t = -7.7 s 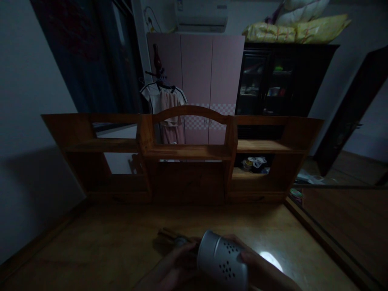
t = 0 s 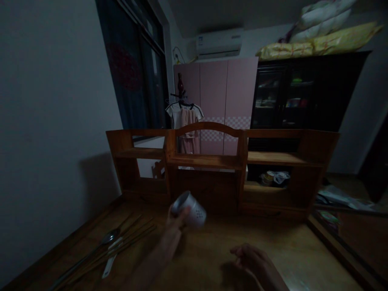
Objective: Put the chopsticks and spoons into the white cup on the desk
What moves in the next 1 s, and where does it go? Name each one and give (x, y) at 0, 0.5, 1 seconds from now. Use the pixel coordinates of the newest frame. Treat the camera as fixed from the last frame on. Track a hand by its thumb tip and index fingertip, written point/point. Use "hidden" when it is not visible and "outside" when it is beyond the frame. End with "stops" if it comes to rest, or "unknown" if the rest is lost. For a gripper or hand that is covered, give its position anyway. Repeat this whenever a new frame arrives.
white perforated cup: (190, 210) (160, 203) (154, 206)
left hand: (186, 209)/(180, 201) (165, 199)/(153, 196) (161, 202)/(149, 196)
right hand: (243, 247)/(235, 255) (239, 253)/(247, 270) (253, 250)/(260, 272)

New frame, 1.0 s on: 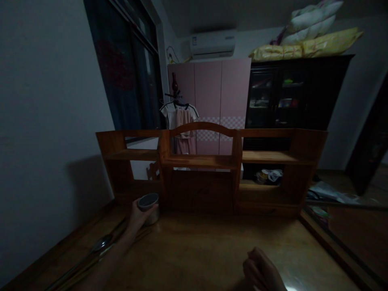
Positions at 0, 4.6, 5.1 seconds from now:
left hand: (156, 204)/(143, 199) (187, 249)/(185, 254) (184, 247)/(184, 254)

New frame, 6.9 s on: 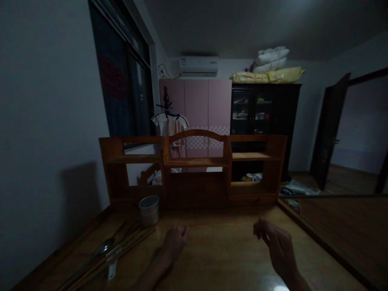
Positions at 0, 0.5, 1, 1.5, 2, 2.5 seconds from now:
left hand: (188, 224)/(187, 238) (185, 222)/(184, 235) (186, 224)/(185, 236) (189, 233)/(186, 235) (187, 227)/(185, 237) (186, 224)/(184, 239)

